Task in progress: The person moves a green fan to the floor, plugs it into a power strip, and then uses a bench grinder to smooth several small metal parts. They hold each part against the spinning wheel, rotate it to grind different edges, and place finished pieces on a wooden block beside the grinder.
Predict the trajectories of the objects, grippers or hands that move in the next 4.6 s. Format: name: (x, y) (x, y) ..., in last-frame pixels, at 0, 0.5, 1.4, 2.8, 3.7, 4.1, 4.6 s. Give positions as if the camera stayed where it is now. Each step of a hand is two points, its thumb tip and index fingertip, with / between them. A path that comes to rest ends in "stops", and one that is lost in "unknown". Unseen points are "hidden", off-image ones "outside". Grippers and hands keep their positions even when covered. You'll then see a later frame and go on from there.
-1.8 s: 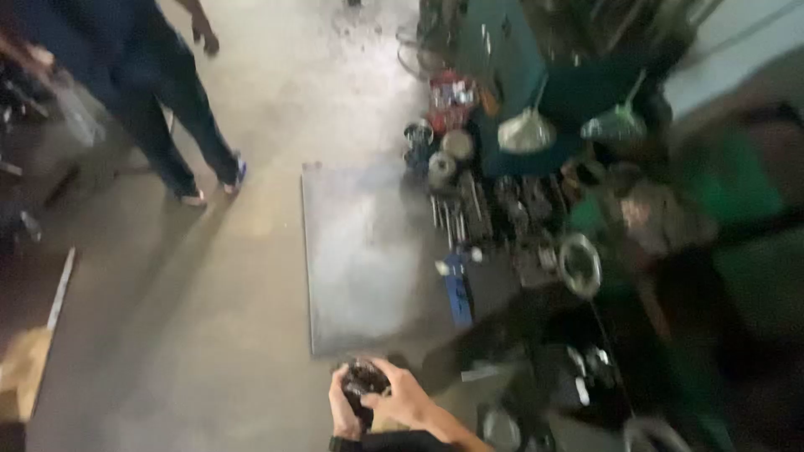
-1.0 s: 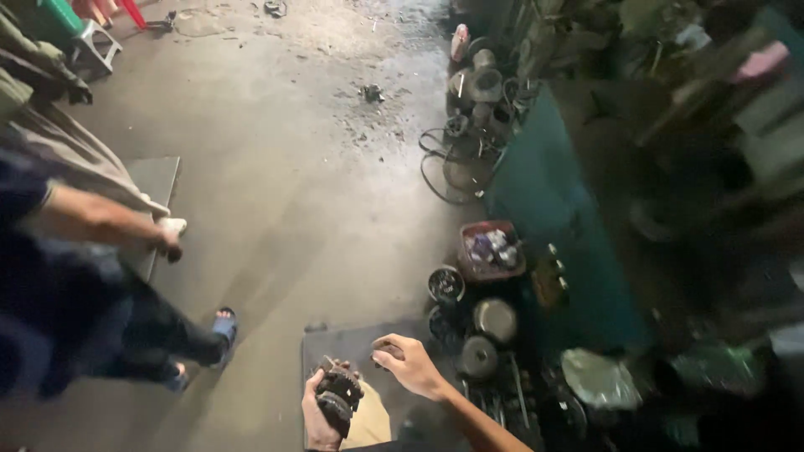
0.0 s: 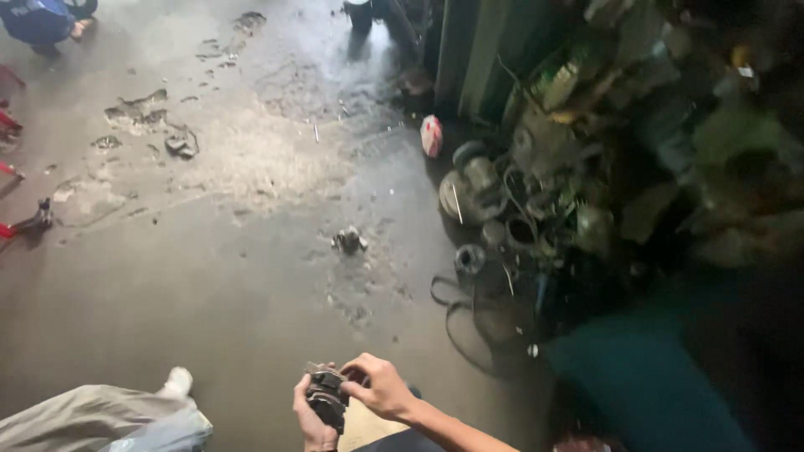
stack of curved metal clutch shoes: (327, 394) (290, 148) outside outside outside outside outside
left hand: (304, 378)/(324, 366) (278, 150)/(293, 147) outside outside outside outside outside
right hand: (344, 389)/(345, 373) (289, 138)/(289, 122) outside outside outside outside outside

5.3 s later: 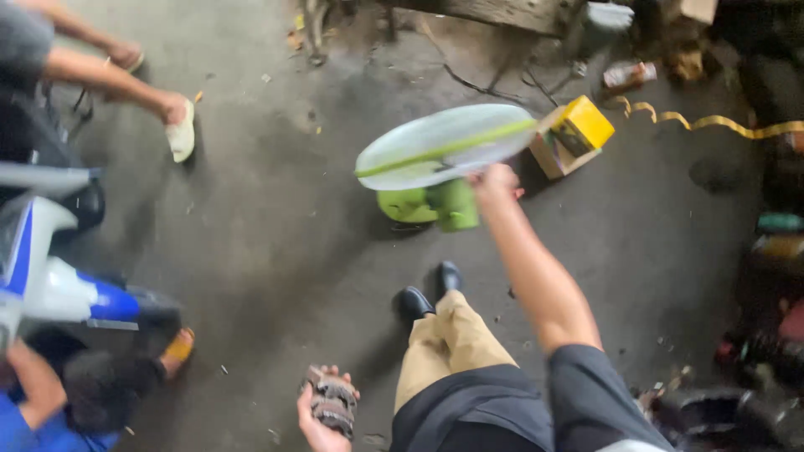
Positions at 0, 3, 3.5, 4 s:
green electric fan: (442, 163) (384, 139) stops
stack of curved metal clutch shoes: (330, 401) (241, 244) (285, 317) (390, 361)
left hand: (306, 388)/(323, 370) (220, 233)/(243, 223) (263, 300)/(286, 285) (374, 339)/(395, 328)

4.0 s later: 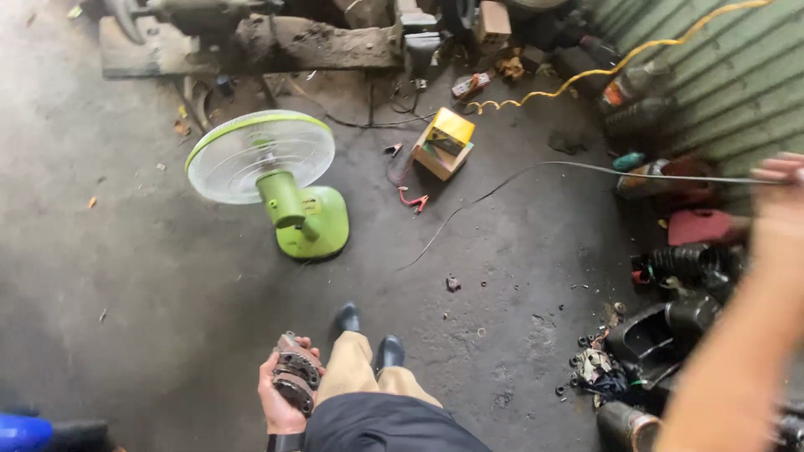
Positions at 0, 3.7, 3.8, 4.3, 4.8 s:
green electric fan: (274, 182) (274, 182) (274, 182) (268, 176) (225, 181)
stack of curved metal clutch shoes: (297, 373) (396, 284) (375, 345) (196, 432) outside
left hand: (271, 355)/(295, 339) (384, 291)/(381, 271) (349, 347)/(363, 324) (160, 440)/(179, 405) outside

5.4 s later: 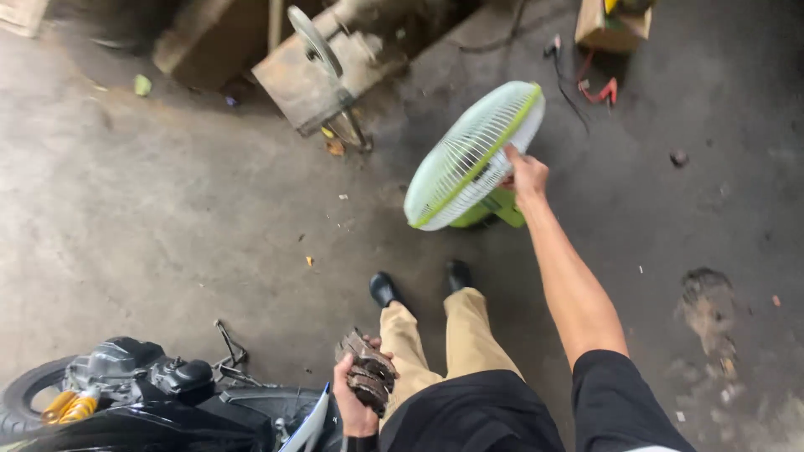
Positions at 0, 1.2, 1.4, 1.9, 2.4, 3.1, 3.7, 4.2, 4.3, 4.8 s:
green electric fan: (480, 166) (504, 178) (504, 178) (504, 178) (445, 169) (428, 168) stops
stack of curved metal clutch shoes: (368, 370) (378, 276) (370, 274) (377, 293) (369, 344) (396, 350) (362, 266) (264, 132) (249, 124) (315, 92)
curved metal clutch shoe: hidden hidden hidden hidden hidden hidden hidden (352, 149) (356, 133) (358, 125)
left hand: (346, 358)/(367, 340) (372, 274)/(386, 269) (364, 272)/(378, 267) (365, 288)/(377, 280) (350, 335)/(364, 320) (374, 342)/(392, 323) (337, 268)/(349, 254) (272, 129)/(278, 114) (261, 113)/(265, 106) (319, 100)/(316, 95)
right hand: (508, 148)/(507, 161) (414, 197)/(414, 176) (415, 194)/(417, 173) (404, 246)/(409, 247) (473, 176)/(464, 179) (438, 153)/(438, 158) (392, 253)/(383, 215) (349, 145)/(345, 133) (351, 129)/(350, 122) (355, 119)/(360, 117)

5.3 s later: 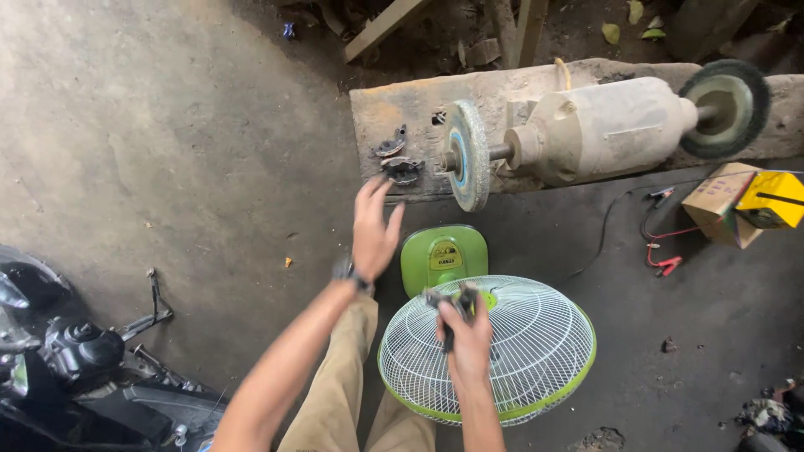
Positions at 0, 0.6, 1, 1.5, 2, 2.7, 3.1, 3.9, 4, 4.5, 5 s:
curved metal clutch shoe: (454, 308) (374, 267) (351, 285) (379, 279) (458, 274) (464, 255) (459, 237) (459, 226) (461, 223) (469, 221) (478, 221)
left hand: (401, 208)/(388, 182) (373, 242)/(390, 241) (352, 266)/(359, 259) (392, 268)/(396, 250) (384, 258)/(391, 268) (447, 256)/(448, 241) (457, 237)/(458, 227) (459, 227)/(458, 217) (460, 223)/(459, 215) (468, 218)/(472, 214) (476, 219)/(480, 215)
right hand: (444, 306)/(456, 287) (480, 202)/(503, 192) (473, 228)/(488, 221) (482, 232)/(478, 238) (461, 281)/(464, 265) (485, 254)/(469, 259) (482, 242)/(478, 236) (482, 232)/(483, 226) (485, 230)/(485, 223) (493, 222)/(494, 218) (499, 225)/(501, 222)

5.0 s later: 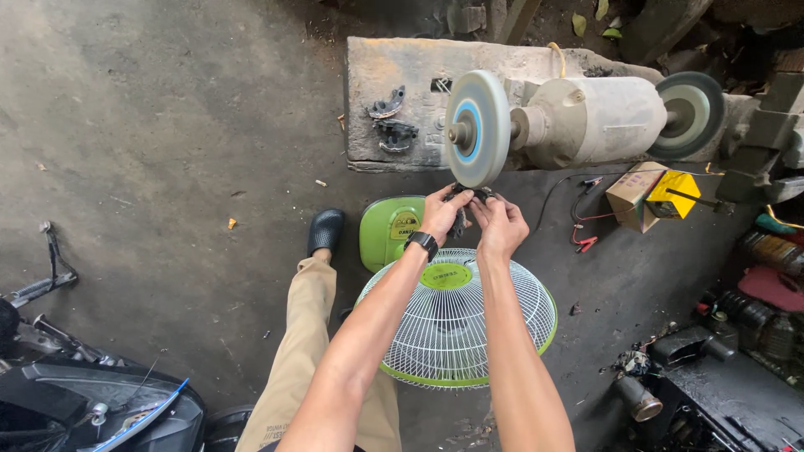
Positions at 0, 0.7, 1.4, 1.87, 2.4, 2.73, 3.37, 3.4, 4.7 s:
curved metal clutch shoe: (470, 193) (456, 186) (465, 190) (470, 193) (471, 188) (467, 185) (426, 230) (427, 230) (456, 187)
left hand: (469, 191)/(470, 187) (455, 187)/(453, 177) (466, 190)/(466, 183) (468, 193)/(468, 185) (470, 188)/(468, 179) (463, 188)/(460, 179) (430, 232)/(428, 212) (432, 234)/(430, 214) (448, 183)/(445, 184)
right hand: (494, 199)/(494, 196) (479, 193)/(479, 187) (489, 200)/(489, 194) (493, 195)/(495, 191) (495, 190)/(498, 186) (488, 187)/(492, 184) (437, 239)/(434, 218) (438, 239)/(433, 219) (464, 188)/(463, 182)

